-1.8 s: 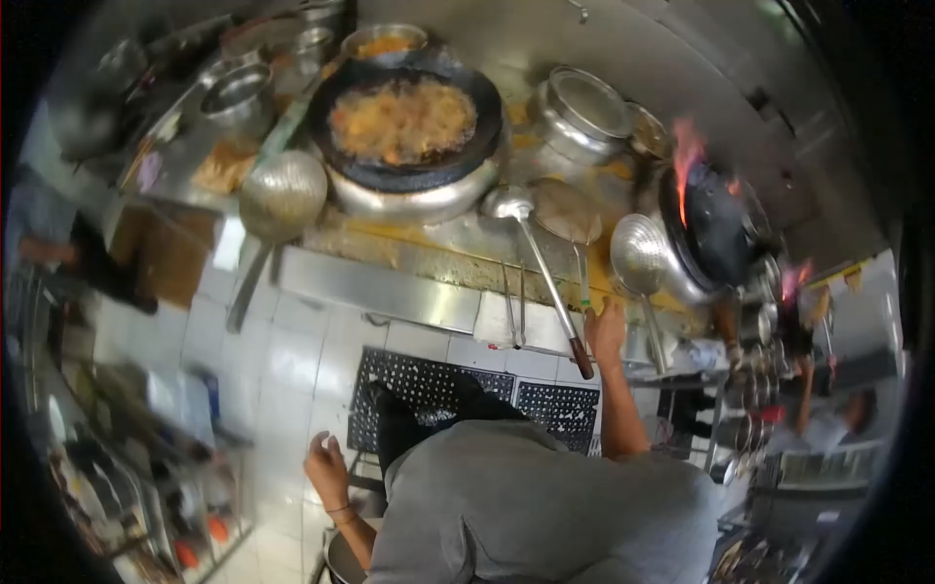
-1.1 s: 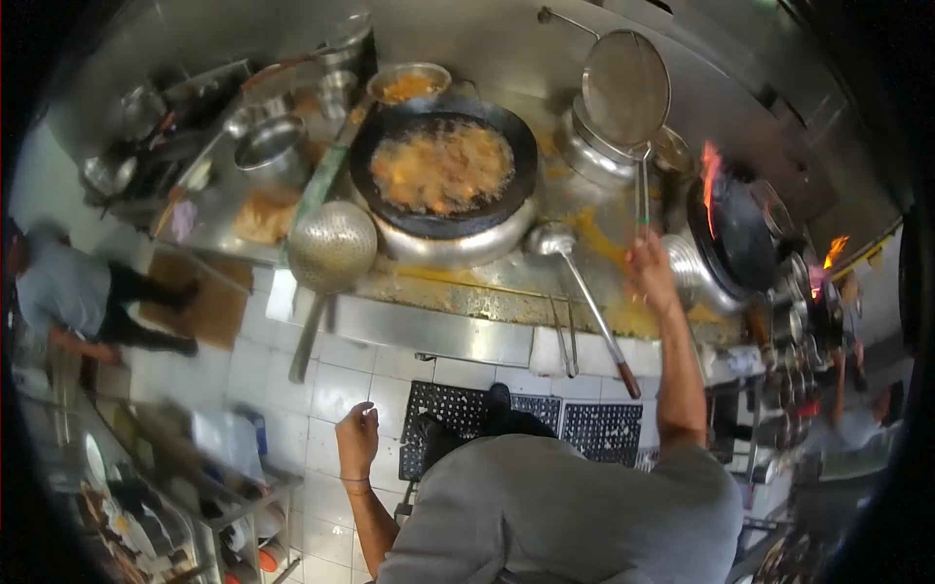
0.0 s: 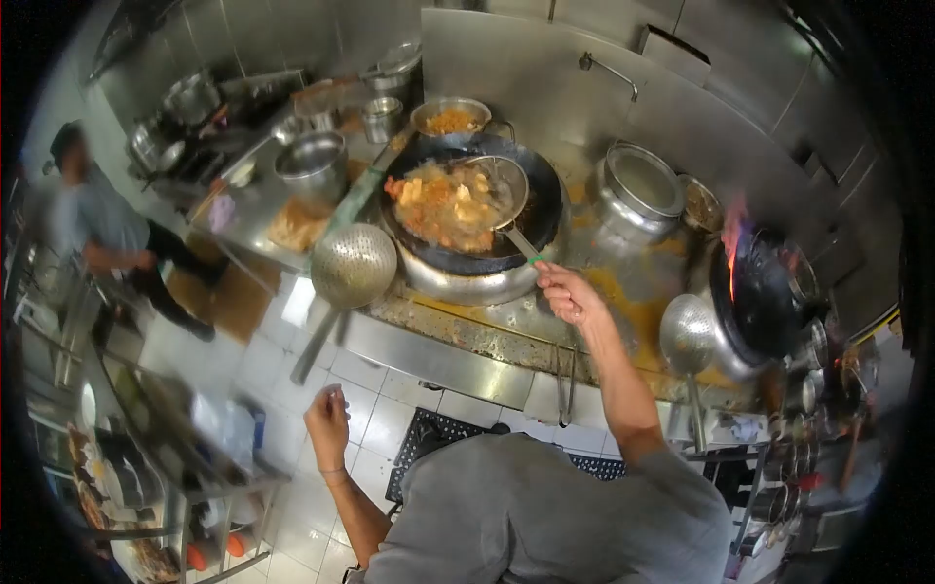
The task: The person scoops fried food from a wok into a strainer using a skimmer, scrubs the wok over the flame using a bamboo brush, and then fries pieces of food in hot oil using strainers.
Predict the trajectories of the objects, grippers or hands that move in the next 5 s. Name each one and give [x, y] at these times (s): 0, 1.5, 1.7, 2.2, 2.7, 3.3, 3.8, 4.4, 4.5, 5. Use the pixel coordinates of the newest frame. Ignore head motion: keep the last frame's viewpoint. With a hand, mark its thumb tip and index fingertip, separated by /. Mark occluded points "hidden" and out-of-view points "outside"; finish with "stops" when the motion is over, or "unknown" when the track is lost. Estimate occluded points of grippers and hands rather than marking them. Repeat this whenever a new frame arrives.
wire mesh skimmer with green-banded handle: [486, 194] [455, 178] [468, 164] [430, 169] [433, 172] [400, 170] [345, 112] [327, 142] [329, 210] [319, 201]
reddish-brown fried pieces: hidden hidden hidden [403, 205] [404, 205] [378, 218] [330, 270] [329, 269] [330, 263] [350, 276]
left hand: [340, 393]/[342, 391] [310, 351]/[302, 339] [337, 361]/[337, 355] [350, 365]/[357, 361] [358, 373]/[356, 366] [368, 360]/[369, 354] [339, 352]/[343, 350] [330, 353]/[335, 351] [328, 349]/[332, 347] [320, 358]/[337, 353]
right hand: [547, 277]/[543, 267] [528, 294]/[519, 271] [509, 280]/[508, 261] [517, 281]/[510, 261] [501, 278]/[495, 259] [505, 305]/[494, 285] [451, 314]/[446, 285] [426, 336]/[421, 315] [428, 352]/[420, 334] [425, 354]/[417, 335]

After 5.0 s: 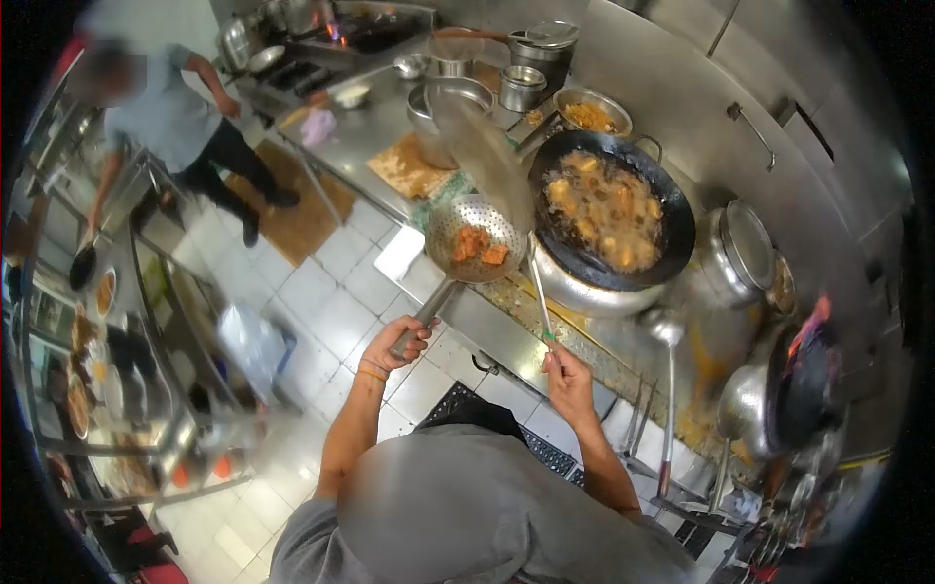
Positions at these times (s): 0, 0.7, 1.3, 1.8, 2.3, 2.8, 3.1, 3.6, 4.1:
wire mesh skimmer with green-banded handle: [481, 158] [477, 213] [463, 230] [457, 220] [475, 218] [464, 224] [484, 219] [459, 233] [473, 224]
reddish-brown fried pieces: [478, 247] [467, 252] [471, 247] [475, 247] [466, 242] [468, 248] [452, 249] [458, 247] [449, 250]
right hand: [549, 358]/[547, 337] [533, 367]/[526, 369] [525, 372]/[522, 353] [537, 367]/[532, 349] [542, 364]/[538, 348] [541, 368]/[531, 354] [534, 363]/[528, 350] [531, 364]/[524, 363] [531, 361]/[523, 350]

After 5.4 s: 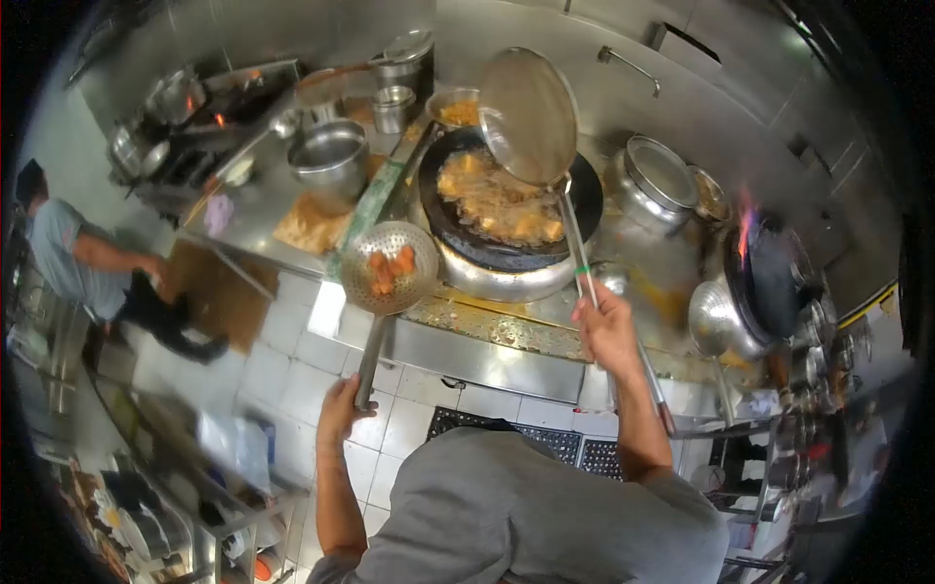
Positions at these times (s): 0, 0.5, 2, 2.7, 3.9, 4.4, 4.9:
wire mesh skimmer with green-banded handle: [527, 117] [551, 122] [489, 140] [498, 164] [479, 145] [522, 179] [489, 177]
large perforated steel strainer ladle: [390, 269] [388, 268] [386, 249] [394, 258] [395, 265] [394, 270] [397, 277]
reddish-brown fried pieces: [390, 269] [388, 270] [385, 252] [394, 264] [396, 273] [396, 277] [397, 288]
left hand: [355, 376]/[364, 385] [372, 369]/[385, 367] [389, 364]/[389, 358] [396, 379]/[392, 375] [398, 389]/[396, 380] [399, 396]/[395, 387] [401, 407]/[398, 397]
right hand: [583, 303]/[577, 281] [596, 244]/[592, 228] [563, 275]/[557, 260] [571, 284]/[563, 267] [560, 298]/[554, 275] [602, 339]/[595, 319] [587, 309]/[578, 285]

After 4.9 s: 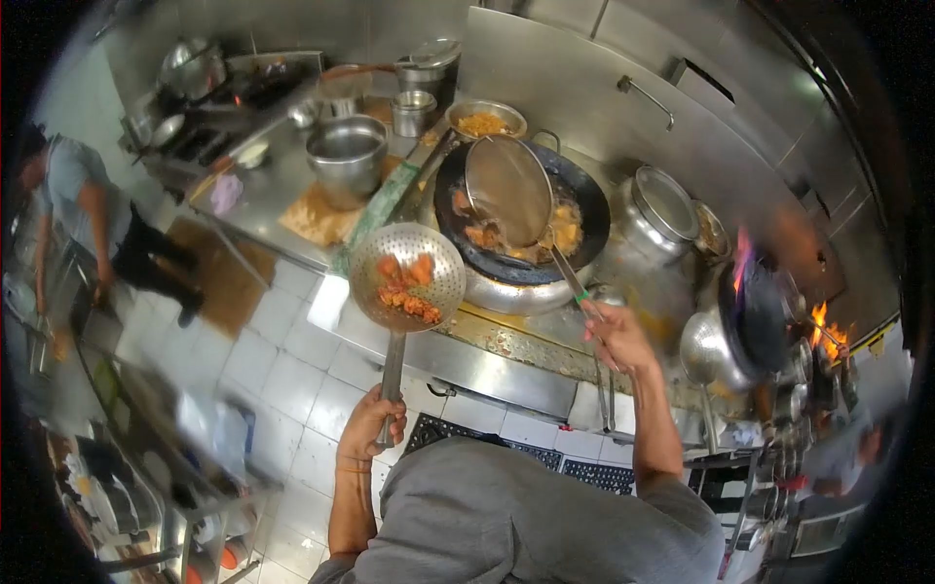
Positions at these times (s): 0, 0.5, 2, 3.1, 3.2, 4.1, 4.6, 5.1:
wire mesh skimmer with green-banded handle: [508, 190] [496, 168] [544, 164] [456, 185] [470, 176] [535, 171] [526, 160] [508, 151]
large perforated steel strainer ladle: [408, 277] [425, 274] [431, 273] [426, 266] [421, 262] [406, 271] [403, 272] [411, 261]
reddish-brown fried pieces: [406, 288] [426, 280] [427, 283] [423, 273] [418, 273] [403, 280] [401, 280] [411, 269]
left hand: [398, 406]/[396, 396] [415, 399]/[412, 391] [433, 392]/[428, 388] [431, 385]/[426, 380] [425, 381]/[422, 377] [405, 373]/[409, 373] [405, 385]/[400, 377] [406, 377]/[404, 370]
right hand: [590, 326]/[582, 303] [599, 333]/[589, 313] [614, 320]/[604, 301] [559, 331]/[546, 315] [562, 334]/[548, 315] [574, 266]/[569, 254] [581, 279]/[572, 265] [581, 320]/[572, 299]

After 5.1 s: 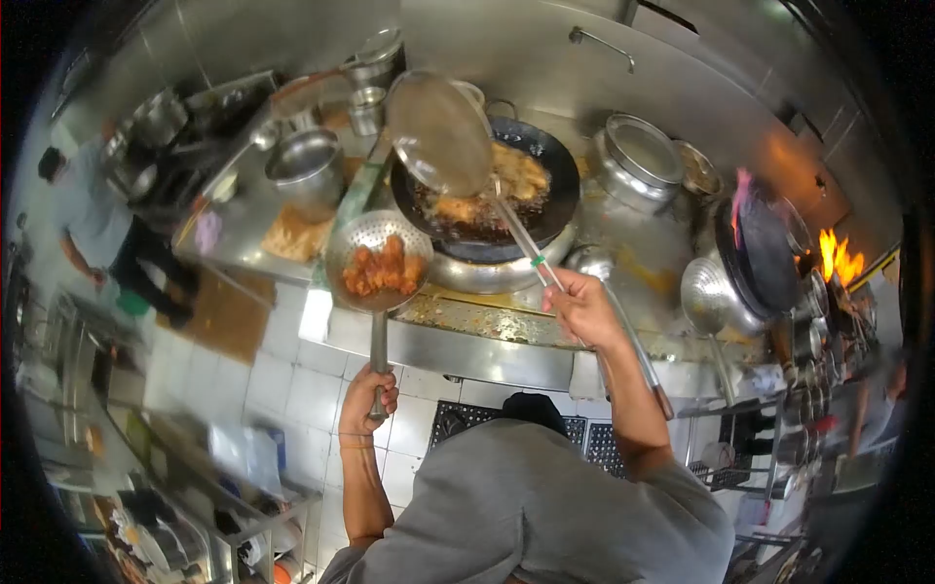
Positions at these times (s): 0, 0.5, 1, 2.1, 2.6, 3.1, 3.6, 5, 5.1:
wire mesh skimmer with green-banded handle: [440, 134] [542, 149] [550, 117] [534, 166] [723, 257] [716, 270] [708, 178] [483, 177] [475, 182]
golden triangular fried pieces: hidden hidden hidden [517, 167] [704, 251] [690, 277] [680, 266] stops
left hand: [390, 377]/[387, 370] [396, 375]/[396, 371] [391, 376]/[393, 369] [387, 377]/[389, 371] [392, 375]/[392, 372] [397, 369]/[398, 371] [357, 400]/[365, 403] [317, 416]/[322, 411] [323, 413]/[328, 409]
right hand: [550, 293]/[538, 272] [624, 302]/[616, 277] [613, 233]/[607, 233] [592, 290]/[585, 276] [716, 385]/[717, 370] [697, 374]/[697, 365] [707, 328]/[709, 311] [579, 277]/[569, 266] [565, 275]/[554, 264]

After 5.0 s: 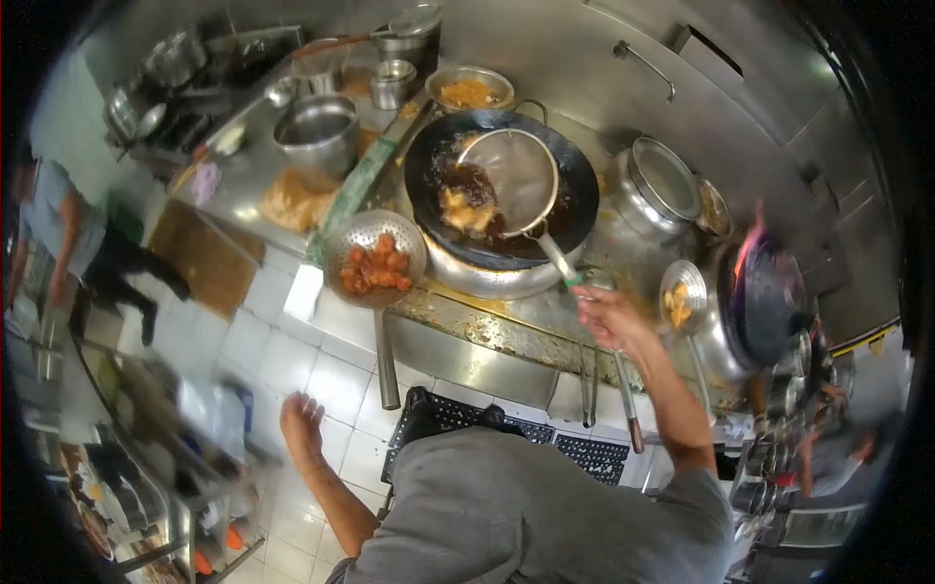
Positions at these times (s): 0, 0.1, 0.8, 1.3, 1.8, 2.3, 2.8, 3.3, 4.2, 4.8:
wire mesh skimmer with green-banded handle: [505, 182] [496, 185] [490, 197] [711, 252] [726, 231] [572, 138] [554, 189] [612, 201] [611, 145] [501, 180]
left hand: [293, 398]/[299, 392] [299, 396]/[305, 391] outside [540, 558]/[564, 565] [505, 562]/[531, 566] [324, 450]/[341, 452] [293, 376]/[300, 375] [313, 326]/[318, 322] [322, 346]/[327, 346] [270, 400]/[278, 399]
right hand: [584, 305]/[575, 291] [570, 300]/[560, 285] [567, 308]/[548, 294] [682, 387]/[680, 369] [685, 373]/[689, 358] [606, 271]/[604, 253] [629, 309]/[619, 292] [656, 358]/[648, 342] [629, 309]/[630, 282] [560, 284]/[551, 271]

